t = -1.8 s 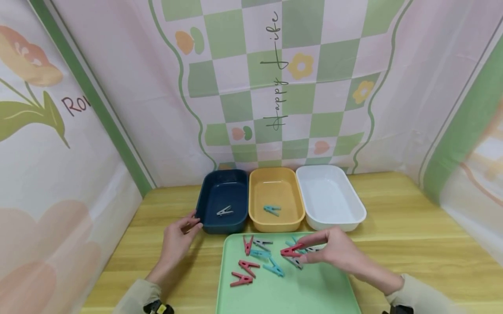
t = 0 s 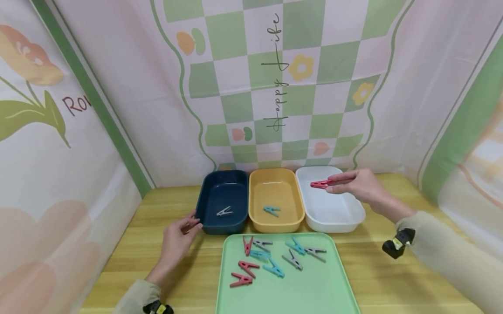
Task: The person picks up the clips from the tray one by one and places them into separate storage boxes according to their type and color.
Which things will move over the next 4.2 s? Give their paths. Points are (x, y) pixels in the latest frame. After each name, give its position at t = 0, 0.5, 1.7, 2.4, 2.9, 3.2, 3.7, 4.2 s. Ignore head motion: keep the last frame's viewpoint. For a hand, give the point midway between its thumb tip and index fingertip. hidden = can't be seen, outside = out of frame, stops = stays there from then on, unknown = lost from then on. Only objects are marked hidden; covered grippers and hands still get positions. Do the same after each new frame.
red clothespin: (321, 184) (321, 181) (320, 190) (319, 193) (322, 203) stops
right hand: (338, 184) (338, 181) (336, 190) (335, 191) (338, 186) (335, 193) (330, 216) (329, 243)

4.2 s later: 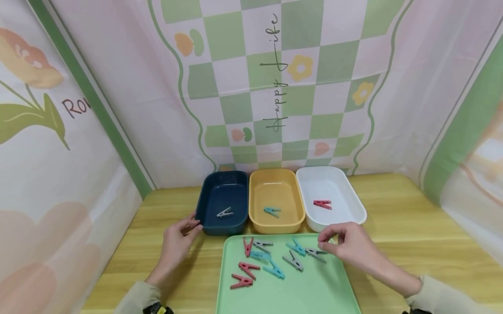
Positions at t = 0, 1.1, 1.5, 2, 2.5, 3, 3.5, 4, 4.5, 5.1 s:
gray clothespin: (315, 254) (315, 254) (311, 257) (308, 260) (305, 260) stops
right hand: (329, 244) (327, 253) (326, 258) (323, 261) stops

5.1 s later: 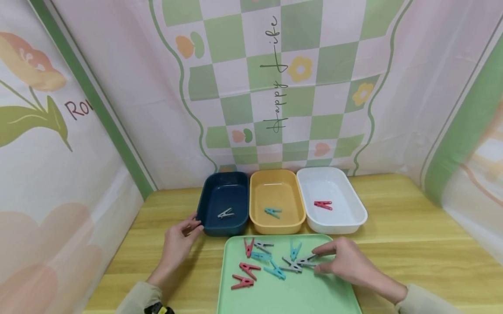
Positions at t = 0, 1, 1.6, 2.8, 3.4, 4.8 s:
gray clothespin: (305, 263) (306, 245) (302, 231) (272, 202) (255, 194) (224, 193)
right hand: (323, 261) (324, 245) (320, 230) (288, 202) (270, 193) (239, 193)

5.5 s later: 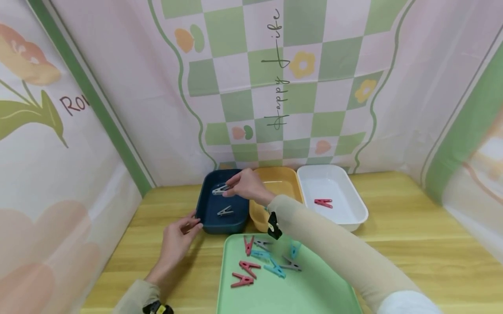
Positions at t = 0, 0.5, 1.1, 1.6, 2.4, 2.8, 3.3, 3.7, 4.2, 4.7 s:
gray clothespin: (221, 190) (220, 192) (228, 208) stops
right hand: (235, 189) (234, 193) (233, 194) (244, 192) (277, 218) (297, 233) (310, 241) (310, 246) (314, 255) (311, 250)

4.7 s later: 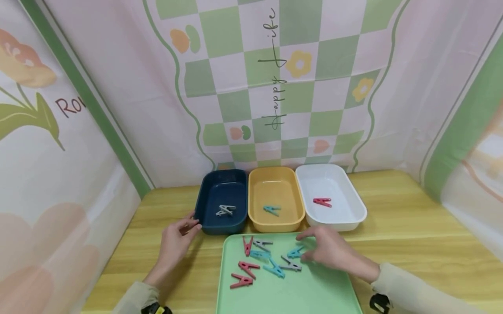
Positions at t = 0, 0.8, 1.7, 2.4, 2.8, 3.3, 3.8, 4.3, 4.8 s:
turquoise clothespin: (296, 253) (299, 254) (299, 255) (301, 254) (301, 253) (299, 244) (297, 224) (288, 203) (278, 194)
right hand: (310, 250) (313, 254) (315, 256) (317, 254) (316, 251) (316, 242) (314, 223) (304, 203) (293, 193)

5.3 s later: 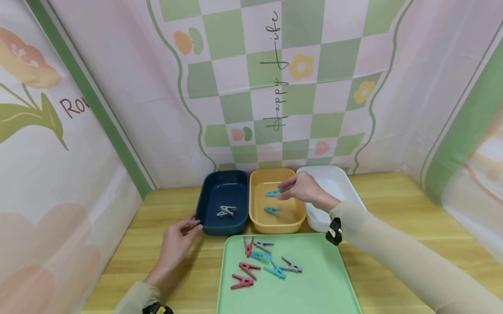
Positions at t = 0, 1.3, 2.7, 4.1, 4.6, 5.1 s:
turquoise clothespin: (273, 194) (273, 196) (279, 206) stops
right hand: (288, 192) (286, 193) (300, 253) (313, 267) stops

